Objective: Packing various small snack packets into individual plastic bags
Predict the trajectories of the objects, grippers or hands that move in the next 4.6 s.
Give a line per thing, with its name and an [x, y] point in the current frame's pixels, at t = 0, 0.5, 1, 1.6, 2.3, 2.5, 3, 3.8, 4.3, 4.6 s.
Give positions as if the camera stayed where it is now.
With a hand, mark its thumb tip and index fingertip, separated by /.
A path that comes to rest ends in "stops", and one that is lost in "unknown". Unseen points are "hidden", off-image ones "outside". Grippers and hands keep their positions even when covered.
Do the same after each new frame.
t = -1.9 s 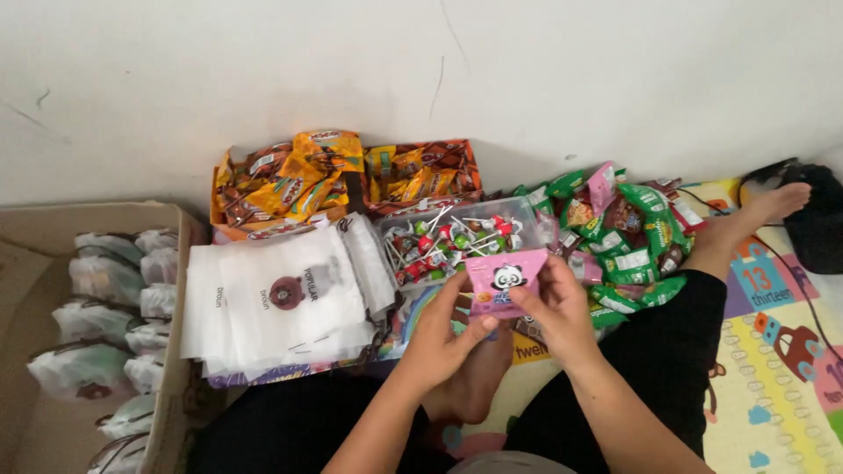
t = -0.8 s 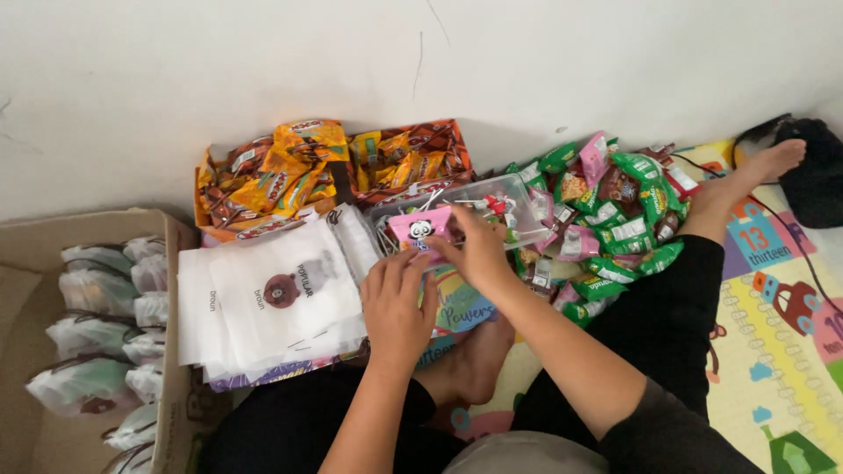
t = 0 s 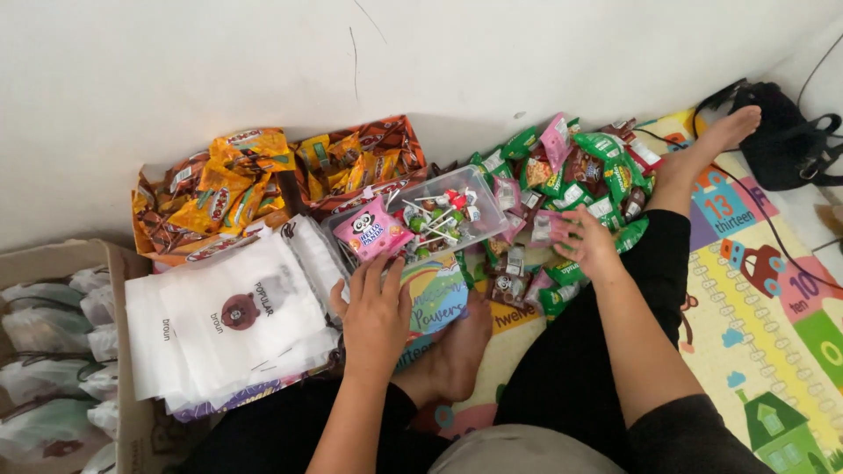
green Garuda Rosta snack packet: hidden hidden hidden hidden hidden hidden hidden [567, 175] [546, 186] [448, 293]
left hand: [401, 285]/[399, 262] [402, 283]/[401, 260] [401, 284]/[400, 265] [403, 294]/[404, 273] [405, 286]/[407, 258] [405, 289]/[405, 261] [408, 289]/[405, 261] [408, 290]/[405, 263] [431, 283]/[423, 254] [438, 301]/[435, 262]
right hand: [581, 204]/[564, 213] [484, 399]/[489, 371] [439, 426]/[431, 414] [427, 428]/[402, 428] [443, 283]/[421, 250] [492, 244]/[489, 234] [564, 298]/[554, 252] [544, 177]/[580, 158] [559, 194]/[571, 171] [485, 288]/[453, 313]

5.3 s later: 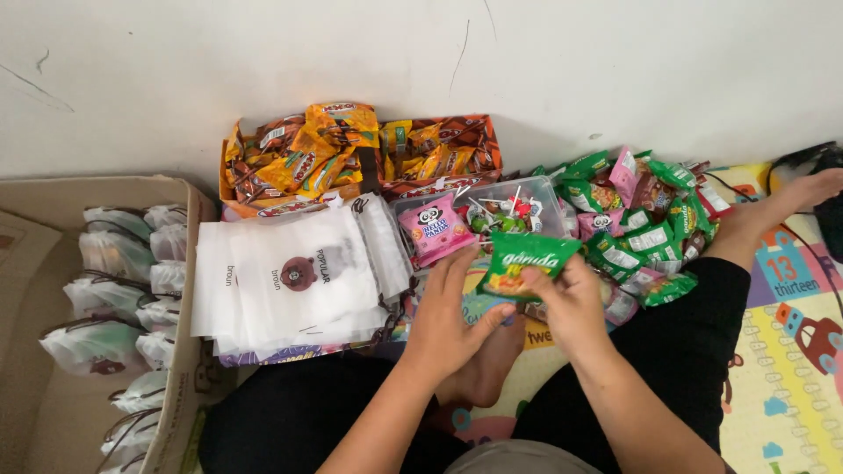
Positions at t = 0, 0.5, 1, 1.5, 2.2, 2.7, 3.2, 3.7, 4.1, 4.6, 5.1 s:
green Garuda Rosta snack packet: [526, 266] [543, 221] [478, 196] [462, 223] [423, 203] stops
green Garuda Rosta snack packet: hidden hidden hidden hidden hidden [694, 284] [671, 275] [658, 271] [679, 218] [690, 251] [690, 251]
left hand: [514, 308]/[478, 248] [486, 289]/[460, 243] [485, 294]/[464, 252] [443, 263]/[407, 215] [468, 282]/[457, 235] [482, 287]/[489, 255] [498, 310]/[507, 276] [499, 312]/[520, 286] [489, 325]/[505, 299] [278, 366]/[277, 356] [173, 435]/[234, 400]
right hand: [529, 273]/[533, 259] [554, 235]/[567, 216] [476, 196]/[492, 173] [464, 228]/[469, 204] [470, 220]/[464, 185] outside [740, 258]/[741, 251] [610, 254]/[647, 261] [661, 217]/[666, 208] [554, 293]/[549, 289] [547, 320]/[545, 314]

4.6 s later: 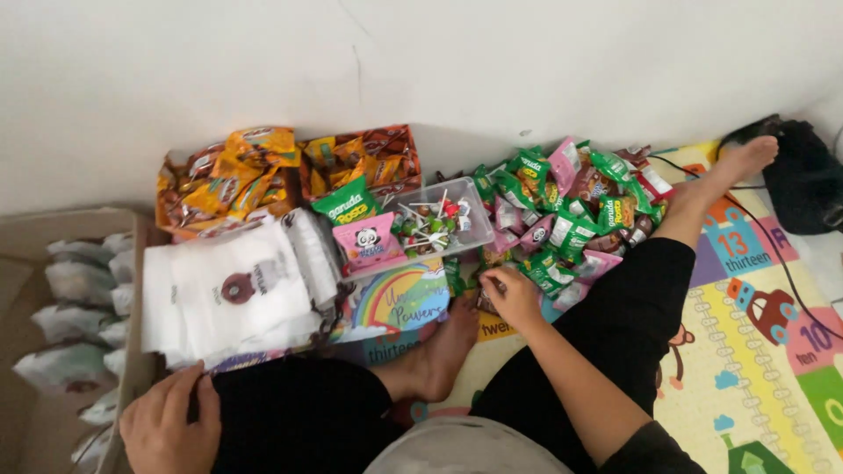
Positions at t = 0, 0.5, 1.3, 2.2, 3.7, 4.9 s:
large cardboard box: [69, 342] [69, 342] [17, 437] [46, 389] [86, 364] [56, 379]
left hand: [204, 374]/[201, 365] [108, 447]/[175, 410] outside [176, 428]/[185, 423] [145, 417]/[124, 440] [228, 364]/[217, 355]
right hand: [485, 279]/[482, 276] [489, 305]/[489, 300] [480, 328]/[488, 331] [499, 314]/[499, 309] [509, 337]/[518, 347] [333, 152]/[316, 133]

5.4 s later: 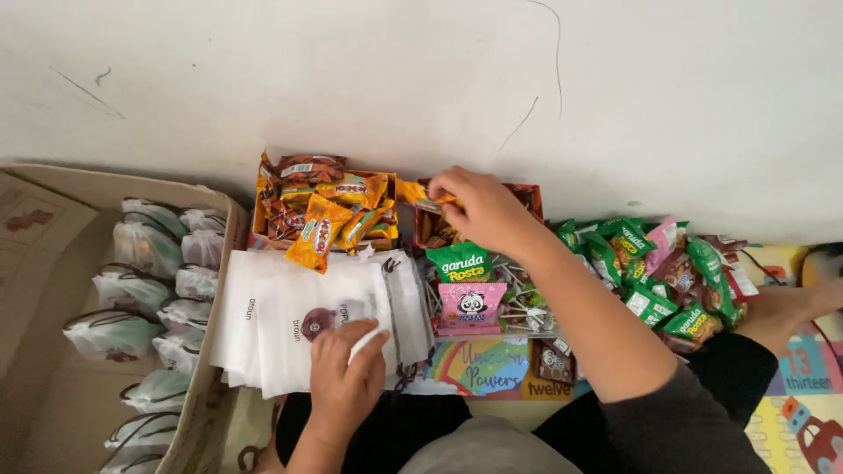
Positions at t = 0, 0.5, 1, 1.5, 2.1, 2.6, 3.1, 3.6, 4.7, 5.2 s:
green Garuda Rosta snack packet: [461, 266] [461, 266] [461, 266] [461, 266] [461, 266] [461, 266] [461, 266] [452, 257] [481, 350] [461, 366]
orange snack packet: [424, 196] [534, 264] [500, 353] [467, 324] stops
frosted drawstring bag with bear print: [323, 325] [323, 325] [323, 325] [323, 325] [322, 321] [366, 329] [393, 333] [379, 328] [378, 322] [369, 315]
left hand: [373, 346]/[384, 334] [372, 362]/[384, 350] [498, 381]/[493, 355] [423, 347]/[419, 326] [415, 326]/[382, 317] [424, 367]/[424, 375] [399, 370]/[391, 363] [397, 366]/[407, 340] [435, 378]/[426, 328] [428, 377]/[436, 332]
right hand: [446, 210]/[434, 200] [564, 260]/[556, 249] [517, 370]/[536, 317] [482, 328]/[471, 324] [469, 353]/[465, 331] [462, 373]/[447, 360] [468, 374]/[465, 368] [465, 282]/[456, 257] [527, 377]/[520, 374] [492, 391]/[479, 387]

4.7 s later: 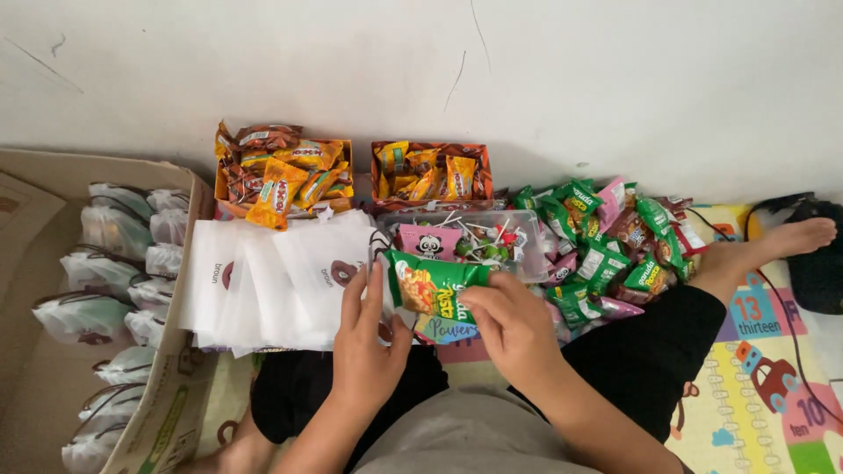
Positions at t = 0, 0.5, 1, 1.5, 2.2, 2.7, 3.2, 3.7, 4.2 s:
pink Hello Panda snack packet: [429, 246] [429, 246] [429, 246] [429, 246] [440, 248] [445, 249] [504, 243] [446, 290] [405, 302]
green Garuda Rosta snack packet: [435, 288] [420, 308] [374, 287] [412, 291] [337, 295] [323, 294] [361, 299] hidden hidden
frosted drawstring bag with bear print: [340, 273] [330, 265] [397, 293] [425, 299] [358, 281] [341, 275] [374, 280] [428, 305] [436, 315]
left hand: [393, 316]/[378, 265] [386, 313]/[388, 267] [463, 366]/[495, 332] [341, 277]/[345, 267] [347, 294]/[338, 292] [306, 277]/[311, 277] [318, 269]/[341, 273] [384, 274]/[366, 271] [421, 322]/[394, 262]
right hand: [471, 299]/[463, 295] [444, 319]/[431, 316] [430, 306]/[429, 311] [457, 300]/[450, 299] [456, 295]/[444, 287] [438, 260]/[446, 242] [512, 252]/[538, 228] [526, 301]/[466, 299] [473, 341]/[444, 317]

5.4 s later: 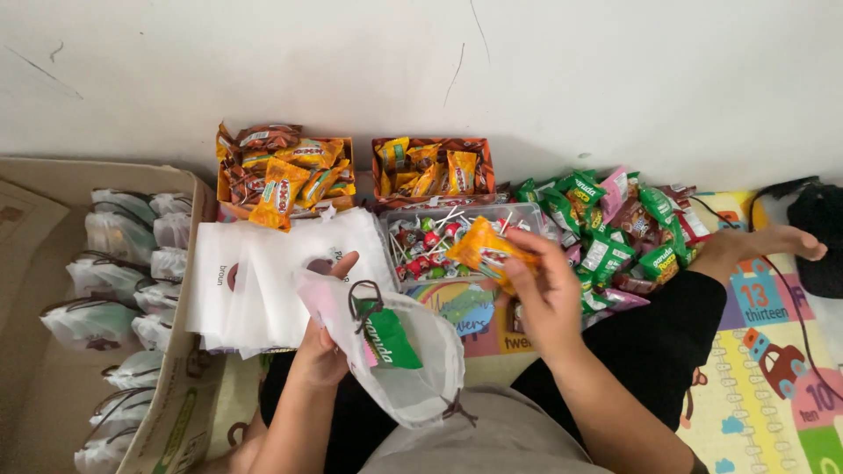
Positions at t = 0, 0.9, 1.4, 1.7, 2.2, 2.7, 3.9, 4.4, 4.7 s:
pink Hello Panda snack packet: [324, 300] [388, 315] [388, 303] [354, 295] [352, 343] [353, 350] [385, 301] [365, 294] [379, 294]
green Garuda Rosta snack packet: [386, 340] hidden hidden [435, 304] [395, 342] [391, 340] [431, 283] [428, 297] [426, 265]
orange snack packet: [493, 253] [437, 312] [424, 301] [399, 308] [359, 319] [355, 320] hidden hidden hidden
frosted drawstring bag with bear print: [385, 345] [428, 319] [436, 320] [416, 311] [385, 352] [383, 351] [418, 309] [414, 299] [425, 281]
left hand: [329, 330]/[349, 255] [402, 344]/[374, 243] [416, 322]/[383, 245] [359, 322]/[367, 234] [351, 316]/[366, 244] [321, 323]/[343, 270] [386, 324]/[392, 259] [375, 321]/[402, 271] [384, 300]/[404, 263]
right hand: [510, 266]/[512, 236] [465, 317]/[462, 291] [487, 311]/[477, 287] [489, 364]/[477, 356] [508, 268]/[506, 254] [487, 260]/[493, 259] [465, 321]/[456, 306] [488, 333]/[494, 337] [496, 325]/[524, 241]

